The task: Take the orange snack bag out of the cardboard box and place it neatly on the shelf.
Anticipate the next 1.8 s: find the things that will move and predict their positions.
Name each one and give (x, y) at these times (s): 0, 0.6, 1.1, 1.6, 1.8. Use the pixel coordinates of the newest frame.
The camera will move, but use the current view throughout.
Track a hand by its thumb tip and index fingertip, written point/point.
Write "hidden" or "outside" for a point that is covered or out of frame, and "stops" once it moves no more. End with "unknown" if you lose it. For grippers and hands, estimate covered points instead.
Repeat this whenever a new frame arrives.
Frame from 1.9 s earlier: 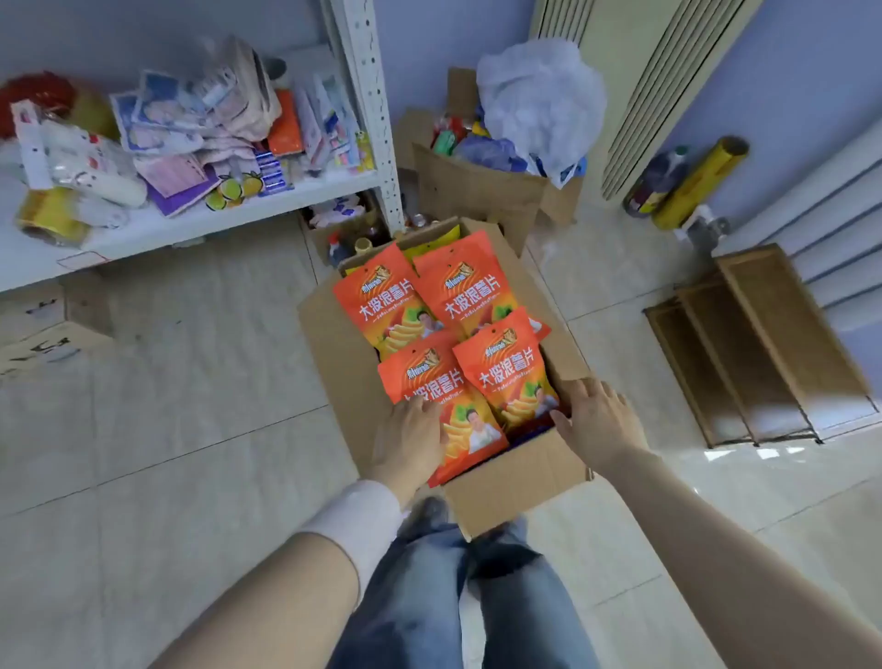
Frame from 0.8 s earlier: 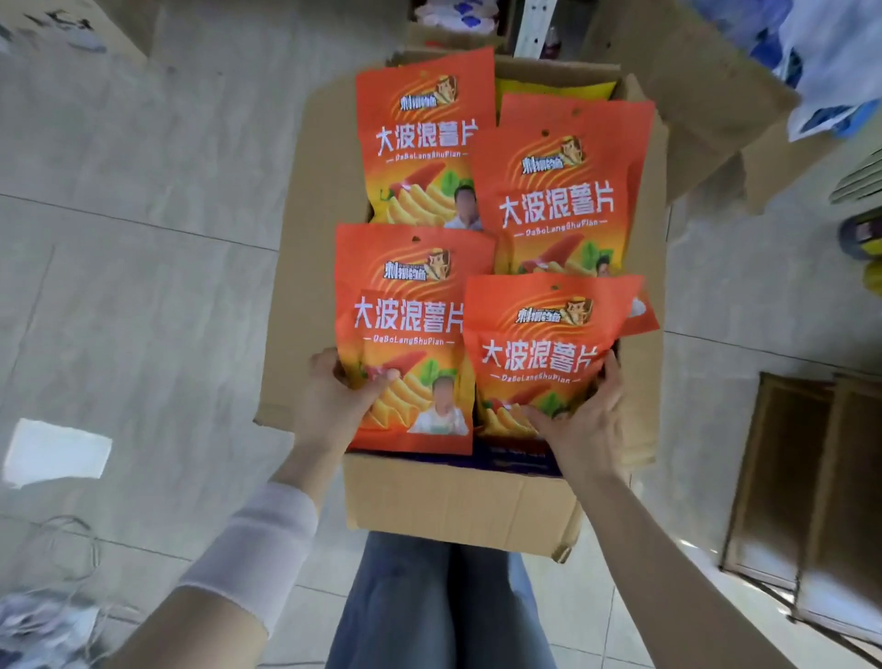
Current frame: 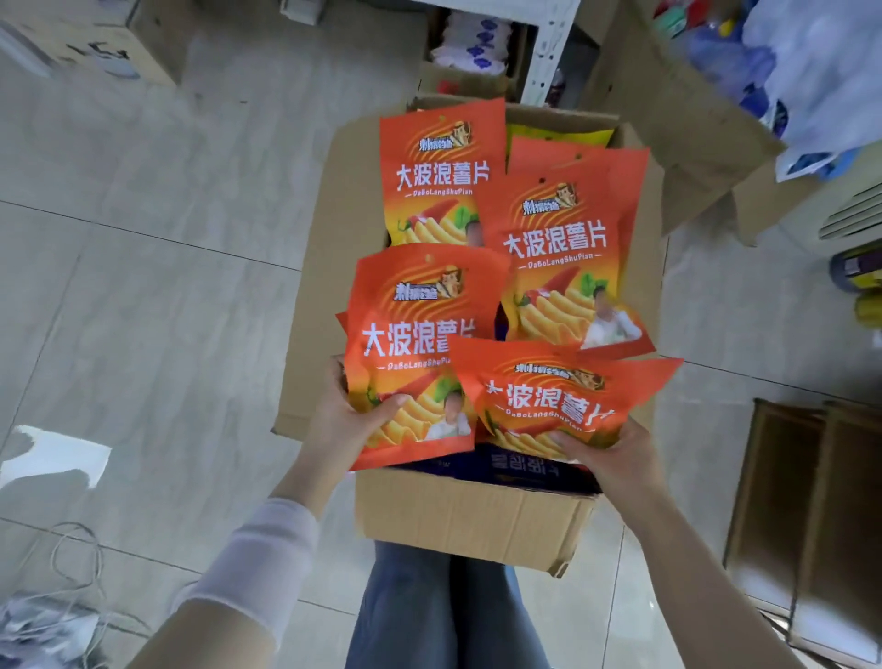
orange chip bag: (418, 353) (187, 270) outside outside outside
orange chip bag: (554, 400) (560, 284) outside outside outside
left hand: (406, 398)/(369, 359) (183, 347)/(135, 311) outside outside outside
right hand: (548, 435)/(573, 411) (536, 353)/(563, 379) outside outside outside

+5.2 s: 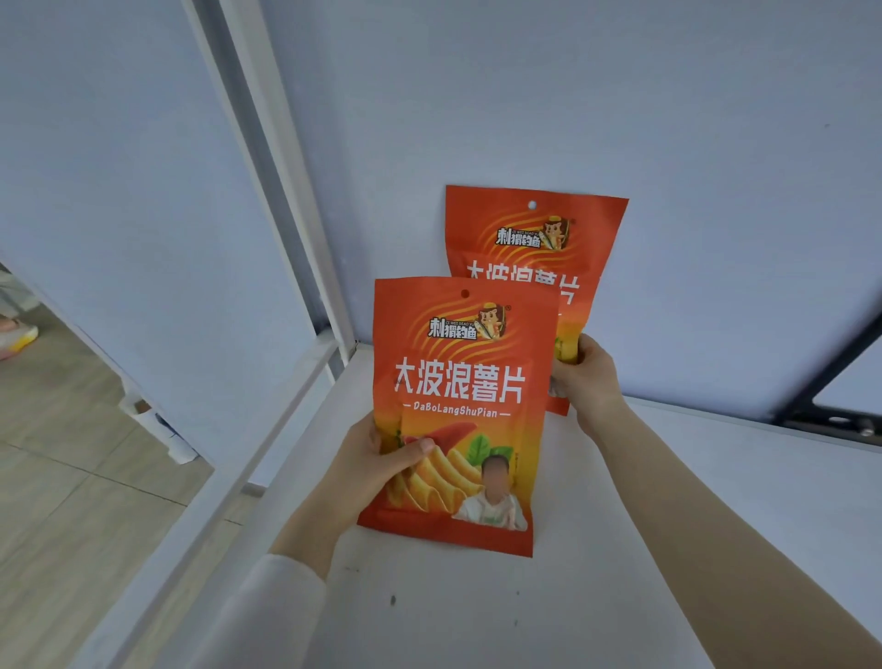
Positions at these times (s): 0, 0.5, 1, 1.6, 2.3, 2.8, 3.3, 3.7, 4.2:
orange chip bag: (458, 414) (505, 338) (511, 330) (507, 331) (509, 337) (509, 337) hidden hidden hidden
orange chip bag: (531, 265) (533, 206) (533, 206) (533, 206) (533, 206) (533, 206) hidden hidden hidden
left hand: (441, 435)/(424, 399) (491, 370)/(471, 337) (485, 352)/(457, 325) (486, 355)/(446, 320) (485, 384)/(454, 331) (747, 661)/(763, 578) unknown
right hand: (530, 348)/(544, 339) (624, 355)/(631, 347) (629, 361)/(629, 352) (609, 423)/(621, 383) (633, 456)/(650, 411) outside unknown

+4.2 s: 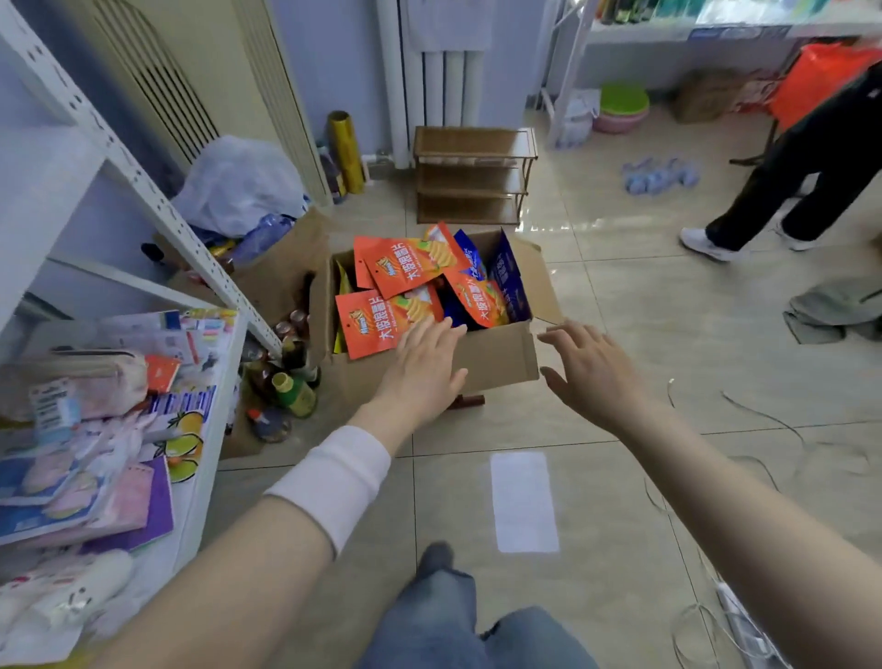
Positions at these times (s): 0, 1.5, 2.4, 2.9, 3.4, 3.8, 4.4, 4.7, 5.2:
orange chip bag: (416, 261) (416, 261) (416, 261) (416, 261) (416, 261) (413, 258) (416, 258) (414, 247) (406, 222)
left hand: (465, 360)/(462, 314) (568, 167)/(548, 155) (540, 225)/(519, 232) (516, 264)/(500, 278) (495, 294)/(486, 313) (485, 294)/(487, 334) (491, 286)/(486, 316) (493, 292)/(487, 301) (501, 285)/(499, 283)
right hand: (543, 367)/(545, 335) (608, 153)/(595, 143) (530, 189)/(508, 190) (493, 214)/(472, 217) (460, 254)/(445, 255) (429, 253)/(405, 242) (426, 255)/(416, 252) (428, 249)/(425, 244) (420, 227)/(416, 225)

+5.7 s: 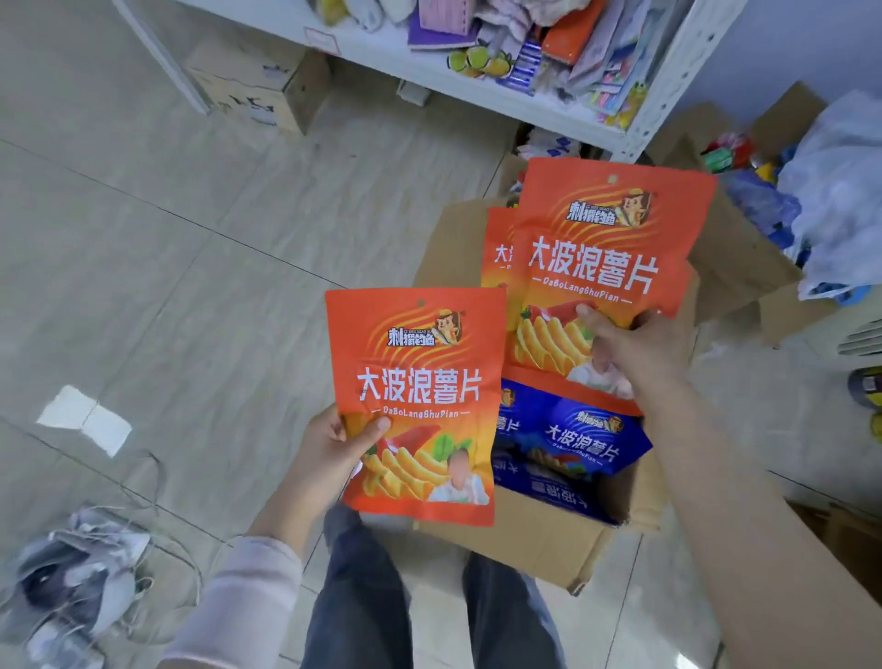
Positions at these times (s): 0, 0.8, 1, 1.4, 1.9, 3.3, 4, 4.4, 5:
orange chip bag: (419, 403) outside outside outside outside outside outside outside outside
orange chip bag: (597, 280) (89, 56) outside outside outside outside outside outside outside
left hand: (391, 413)/(384, 399) outside outside outside outside outside outside outside outside
right hand: (580, 303)/(600, 323) (74, 96)/(114, 110) outside/(77, 1) outside outside outside outside outside outside

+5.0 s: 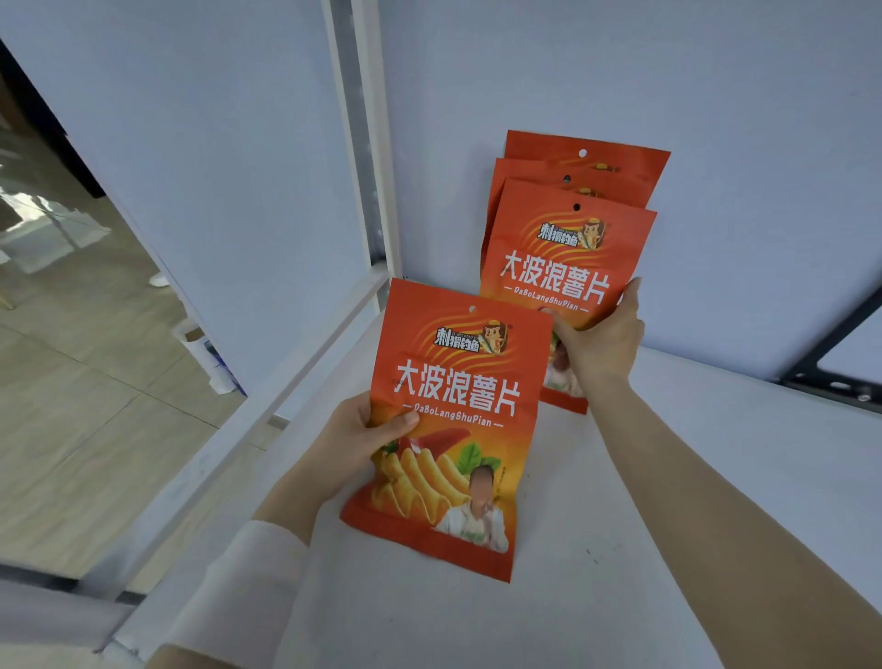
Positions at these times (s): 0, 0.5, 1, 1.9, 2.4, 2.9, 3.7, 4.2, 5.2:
orange chip bag: (449, 425) (450, 430) (479, 415) (527, 345) (528, 347) (528, 349) (527, 340) (527, 340) hidden
orange chip bag: (562, 283) (560, 290) (562, 264) (573, 222) (573, 222) (573, 222) (573, 222) hidden hidden
left hand: (419, 414)/(426, 393) (426, 408)/(423, 387) (461, 397)/(463, 375) (530, 331)/(515, 309) (510, 322)/(482, 294) (508, 318)/(483, 292) (663, 475)/(678, 414) outside unknown
right hand: (538, 305)/(622, 282) (544, 297)/(611, 275) (586, 292)/(656, 275) (675, 377)/(710, 322) (665, 378)/(699, 324) (661, 381)/(695, 325) (735, 516)/(806, 470) unknown

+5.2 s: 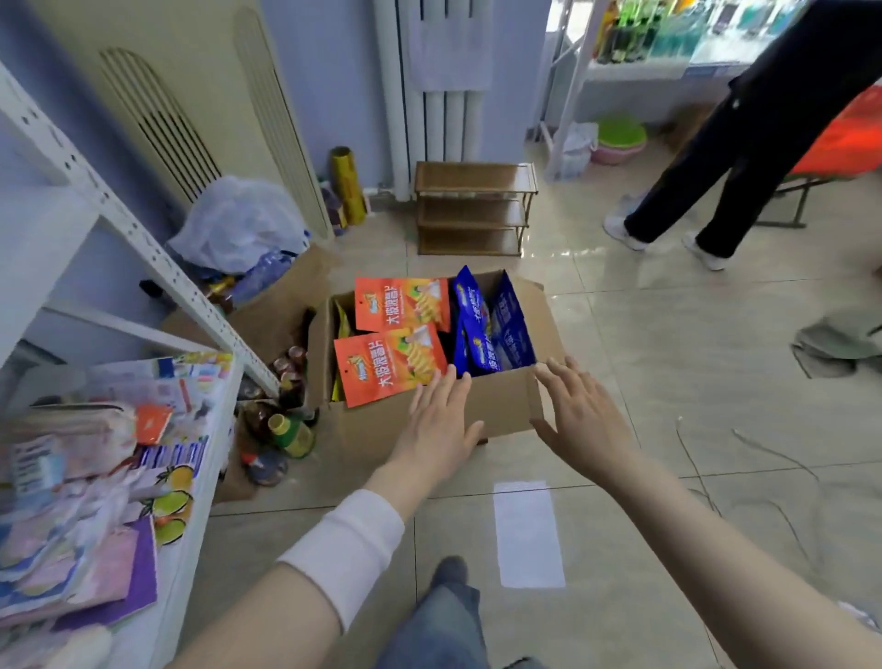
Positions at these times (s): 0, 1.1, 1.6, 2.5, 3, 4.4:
orange chip bag: (391, 364) (391, 364) (391, 364) (391, 363) (398, 355) (591, 417)
orange chip bag: (402, 303) (402, 303) (402, 303) (401, 304) (409, 296) (452, 304)
left hand: (481, 412)/(466, 360) (561, 267)/(529, 259) (503, 268)/(473, 273) (403, 358)/(389, 400) (406, 354)/(385, 393) (616, 414)/(601, 440)
right hand: (533, 430)/(541, 377) (584, 236)/(565, 214) (521, 218)/(499, 204) (413, 309)/(393, 272) (412, 298)/(407, 293) (475, 314)/(477, 305)

